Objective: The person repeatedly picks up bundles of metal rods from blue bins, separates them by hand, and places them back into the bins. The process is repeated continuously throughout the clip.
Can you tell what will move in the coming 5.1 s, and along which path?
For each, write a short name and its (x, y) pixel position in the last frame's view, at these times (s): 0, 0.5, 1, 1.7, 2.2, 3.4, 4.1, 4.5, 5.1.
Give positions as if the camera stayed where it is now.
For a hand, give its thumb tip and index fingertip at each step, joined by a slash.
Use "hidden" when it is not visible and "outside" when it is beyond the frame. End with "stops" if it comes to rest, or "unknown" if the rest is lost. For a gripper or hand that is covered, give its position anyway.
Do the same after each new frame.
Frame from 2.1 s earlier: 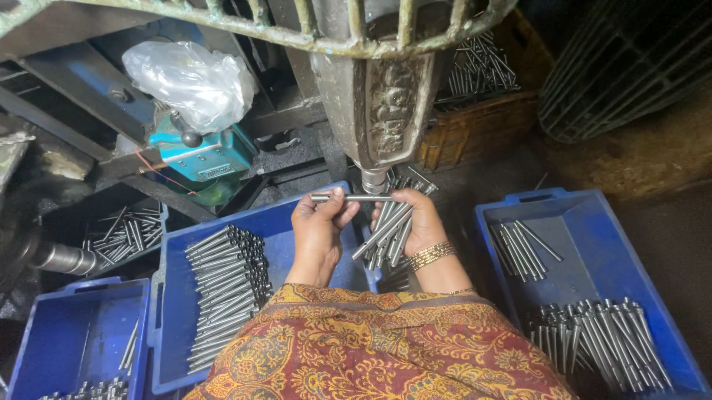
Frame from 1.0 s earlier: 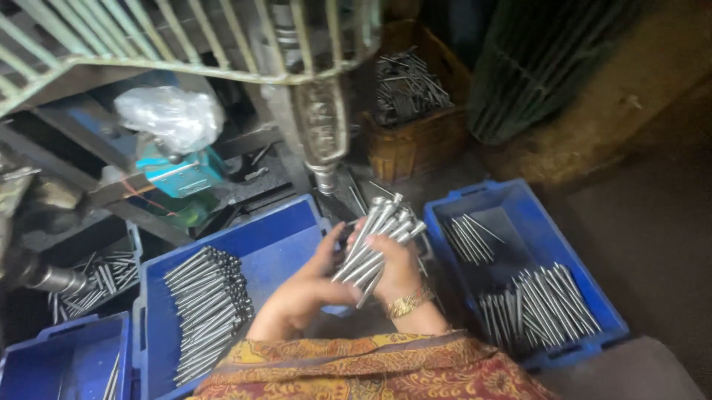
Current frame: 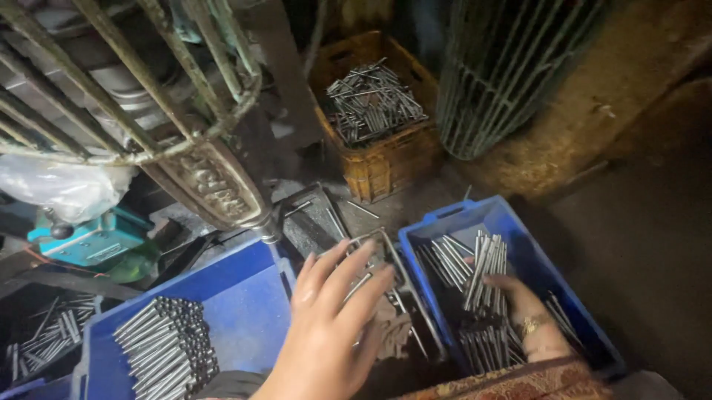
bundle of steel rods: (486, 273) (442, 259) (450, 259) stops
bundle of steel rods: (154, 324) (154, 324) (154, 324) (170, 327) (155, 354) (248, 290) (251, 270) (245, 273) (240, 275)
left hand: (372, 316)/(392, 271) (322, 398)/(320, 357) outside outside/(127, 397) (119, 372)/(179, 367) (234, 275)/(244, 252) (232, 261)/(245, 230) (227, 261)/(235, 242) (223, 265)/(230, 244)
right hand: (483, 280)/(465, 261) (436, 254)/(445, 245) (247, 324)/(236, 280) (171, 368)/(150, 318) (170, 378)/(164, 339) (274, 263)/(263, 263) (306, 237)/(307, 231) (319, 228)/(317, 226) (319, 227)/(313, 222)

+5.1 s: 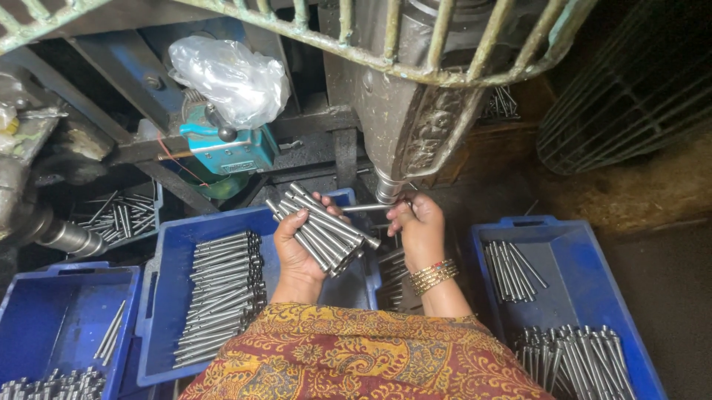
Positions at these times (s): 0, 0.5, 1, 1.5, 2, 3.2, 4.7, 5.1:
bundle of steel rods: (320, 230) (330, 232) (326, 229) (331, 226) (331, 227) stops
left hand: (307, 215)/(315, 195) (323, 221)/(328, 202) (314, 208)/(318, 198) (322, 209)/(323, 202) (321, 211)/(322, 203) (324, 210)/(325, 203) (332, 205)/(334, 201) (332, 205)/(334, 199)
right hand: (401, 204)/(396, 198) (402, 207)/(396, 204) (390, 211)/(389, 209) (395, 208)/(398, 200) (396, 210)/(394, 204) (398, 208)/(396, 206) stops

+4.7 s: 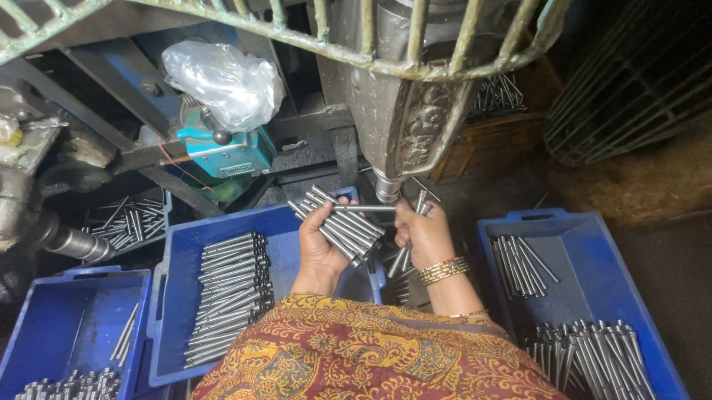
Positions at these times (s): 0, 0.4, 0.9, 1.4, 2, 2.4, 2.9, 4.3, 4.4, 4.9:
right hand: (398, 203)/(401, 209) (400, 202)/(400, 207) (421, 199)/(417, 199) (393, 205)/(392, 214) (394, 205)/(398, 206) (400, 208)/(400, 208) (397, 211)/(400, 211) (382, 224)/(390, 217) (395, 213)/(400, 211) (395, 203)/(399, 209)

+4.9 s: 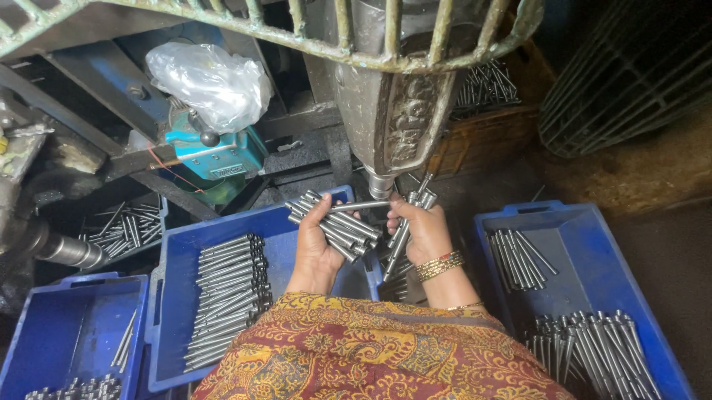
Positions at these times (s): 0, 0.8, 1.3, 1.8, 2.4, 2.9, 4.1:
right hand: (389, 200)/(394, 205) (403, 197)/(405, 216) (386, 208)/(393, 210) (390, 204)/(394, 208) (389, 205)/(396, 207) (375, 225)/(380, 222) (423, 179)/(419, 192)

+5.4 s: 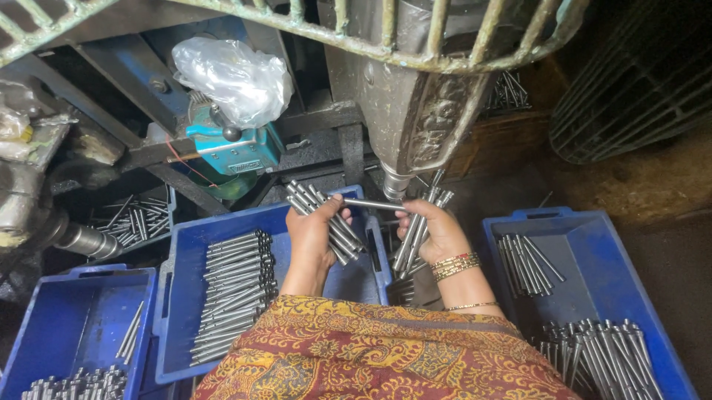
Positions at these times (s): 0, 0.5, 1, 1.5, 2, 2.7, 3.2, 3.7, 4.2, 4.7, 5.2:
bundle of steel rods: (328, 222) (330, 221) (331, 222) (348, 237) (334, 220) (335, 222) (340, 224) (332, 222) stops
left hand: (341, 201)/(329, 200) (340, 203)/(327, 198) (340, 203)/(326, 198) (365, 214)/(370, 216) (344, 203)/(332, 198) (347, 196)/(335, 199) (344, 202)/(346, 197) (340, 199)/(336, 191) (346, 199)/(341, 196) stops
right hand: (401, 206)/(406, 207) (406, 202)/(411, 207) (408, 198)/(415, 201) (420, 200)/(424, 203) (409, 202)/(407, 206) (411, 200)/(415, 202) (395, 219)/(402, 214) (401, 210)/(408, 208) (410, 201)/(416, 200) stops

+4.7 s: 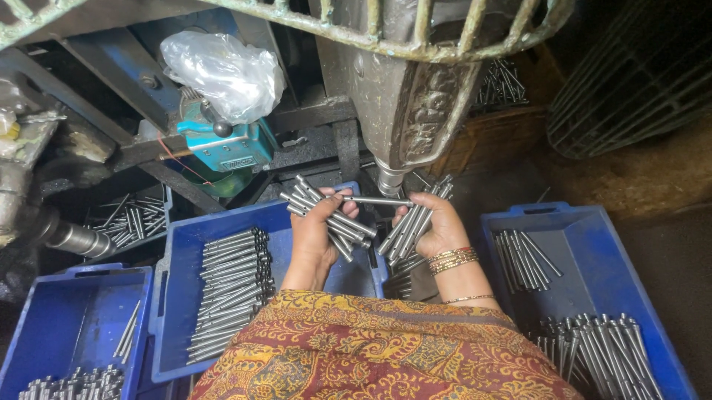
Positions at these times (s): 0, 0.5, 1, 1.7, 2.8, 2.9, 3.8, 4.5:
bundle of steel rods: (415, 222) (415, 220) (417, 216) (401, 235) (415, 225) stops
right hand: (406, 198)/(411, 200) (406, 196)/(413, 197) (404, 196)/(416, 193) (387, 212)/(389, 208) (405, 198)/(413, 199) stops

